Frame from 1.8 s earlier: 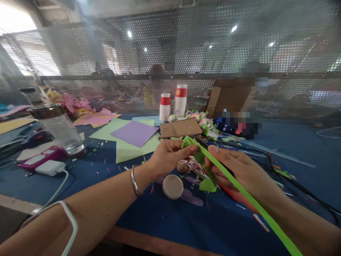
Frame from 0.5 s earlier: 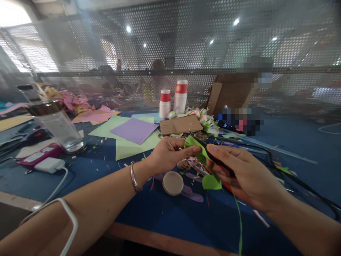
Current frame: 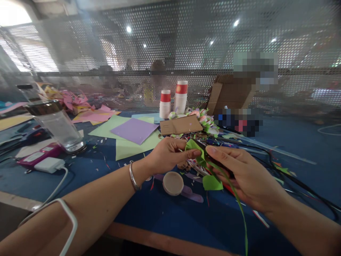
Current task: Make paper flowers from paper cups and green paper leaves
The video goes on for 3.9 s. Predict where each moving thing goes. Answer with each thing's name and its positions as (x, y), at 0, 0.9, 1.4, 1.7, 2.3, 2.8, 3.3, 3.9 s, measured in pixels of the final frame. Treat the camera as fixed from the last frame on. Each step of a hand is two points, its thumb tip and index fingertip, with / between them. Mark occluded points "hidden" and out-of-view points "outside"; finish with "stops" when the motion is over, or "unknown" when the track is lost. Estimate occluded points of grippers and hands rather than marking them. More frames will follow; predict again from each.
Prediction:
narrow green paper strip: (235, 196) (211, 177) (212, 180) (214, 181) (204, 157) (203, 160) (173, 136) (181, 143)
wide creased green paper strip: (198, 157) (189, 150) (189, 154) (190, 154) (156, 129) (156, 135) stops
small dark scissors: (212, 158) (209, 152) (207, 151) (208, 152) (212, 149) (211, 148) (205, 157) (201, 172)
right hand: (202, 148)/(207, 164) (198, 156)/(202, 155) (195, 158)/(199, 152) (195, 157)/(203, 159) (198, 156)/(204, 155) (198, 152)/(206, 158) (193, 160)/(195, 161) (196, 174)/(197, 168)

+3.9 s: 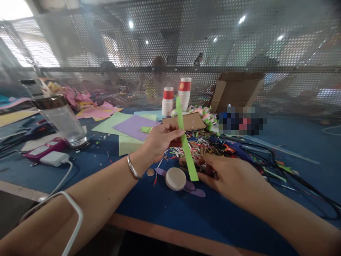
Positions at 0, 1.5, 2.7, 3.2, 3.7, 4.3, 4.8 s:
narrow green paper strip: (184, 139) (208, 145) (208, 144) (209, 144) (210, 147) (208, 158) (204, 163)
small dark scissors: (204, 169) (209, 182) stops
left hand: (186, 131)/(181, 131) (206, 158)/(207, 159) (197, 159)/(199, 163) (205, 151)/(200, 133) (203, 170)/(207, 151) (214, 162)/(209, 160) (212, 161)/(202, 163)
right hand: (199, 170)/(200, 165) (203, 147)/(210, 149) (202, 150)/(208, 149) (203, 150)/(207, 148) (207, 144)/(212, 143) (207, 144)/(215, 137) (207, 142)/(210, 144)

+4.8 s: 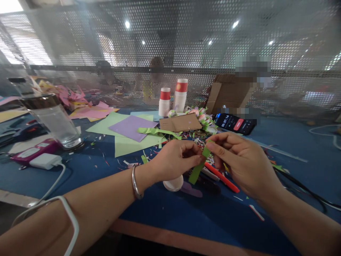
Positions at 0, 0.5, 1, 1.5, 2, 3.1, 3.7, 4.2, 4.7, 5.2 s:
narrow green paper strip: (201, 164) (207, 160) (199, 167) (194, 148) (201, 145) (196, 145) (201, 150) (202, 153) stops
left hand: (209, 162)/(199, 163) (211, 184)/(205, 172) (216, 162)/(201, 160) (196, 142)/(191, 146) (199, 152)/(196, 154) (195, 147)/(192, 150) (200, 158)/(195, 161) (205, 158)/(196, 161) (207, 160)/(195, 161) (208, 152)/(201, 158)
right hand: (204, 142)/(206, 144) (209, 139)/(211, 142) (205, 141)/(207, 144) (202, 155)/(194, 154) (201, 151)/(202, 153) (200, 156)/(196, 156) (199, 150)/(202, 150) (200, 149)/(206, 148) (202, 148)/(206, 145) (202, 148)/(205, 144)

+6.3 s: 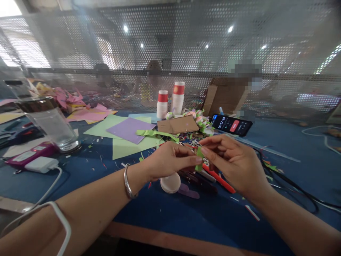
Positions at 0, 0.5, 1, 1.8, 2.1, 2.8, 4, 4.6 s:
narrow green paper strip: (199, 158) (191, 147) (193, 147) (192, 147) (194, 153) (192, 150) (196, 149) (197, 147)
left hand: (212, 164)/(198, 169) (197, 146)/(191, 151) (196, 145)/(191, 147) (196, 145)/(194, 145) (193, 146)/(194, 145) (199, 150)/(188, 148) (195, 145)/(196, 145) (199, 152)/(200, 149)
right hand: (201, 149)/(200, 146) (202, 151)/(198, 147) (199, 156)/(193, 156) (197, 154)/(195, 156) (197, 155)/(196, 156) (201, 152)/(201, 148) (197, 153)/(197, 156) (196, 152)/(199, 157)

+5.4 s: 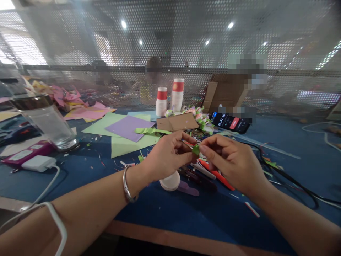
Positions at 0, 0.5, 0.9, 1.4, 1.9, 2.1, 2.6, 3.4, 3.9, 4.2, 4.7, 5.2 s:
narrow green paper strip: (196, 149) (194, 148) (182, 132) (176, 125) (183, 134) (187, 136) (189, 136) (194, 141) (194, 142) (193, 142) (195, 149) (191, 143)
small dark scissors: (201, 181) (201, 181) (201, 181) (200, 171) (202, 156) (201, 154) (202, 148) (202, 146) (198, 145) (200, 144) (207, 147) (202, 146)
left hand: (200, 157)/(195, 145) (201, 154)/(193, 152) (185, 135)/(180, 136) (179, 127)/(175, 129) (185, 135)/(179, 137) (190, 137)/(183, 140) (192, 139)/(184, 141) (197, 144)/(187, 146) (198, 145)/(188, 147) (197, 145)/(186, 146) (200, 153)/(193, 153) (196, 145)/(187, 146)
right hand: (199, 147)/(199, 152) (198, 147)/(199, 153) (191, 166)/(195, 170) (198, 176)/(199, 178) (200, 152)/(203, 159) (199, 151)/(202, 158) (199, 139)/(201, 154) (197, 142)/(198, 152) (195, 146)/(199, 158) (204, 139)/(211, 157) (193, 149)/(197, 152) (202, 139)/(201, 155)

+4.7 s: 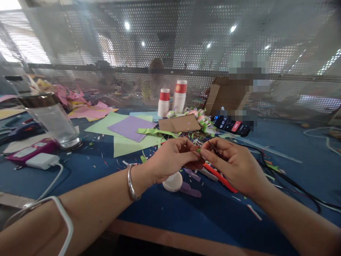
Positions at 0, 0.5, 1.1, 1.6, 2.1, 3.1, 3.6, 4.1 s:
narrow green paper strip: (198, 151) (195, 144) (196, 145) (197, 146) stops
small dark scissors: (213, 149) (207, 147) (202, 145) stops
left hand: (203, 155)/(196, 154) (199, 147)/(191, 147) (197, 149)/(191, 148) (198, 149)/(192, 151) (199, 148)/(193, 151) (202, 147)/(192, 147) stops
right hand: (197, 150)/(201, 154) (207, 141)/(204, 157) (198, 149)/(199, 162) (199, 150)/(201, 163) (200, 147)/(210, 165) (200, 150)/(202, 160) (201, 151)/(206, 162) (203, 150)/(209, 164)

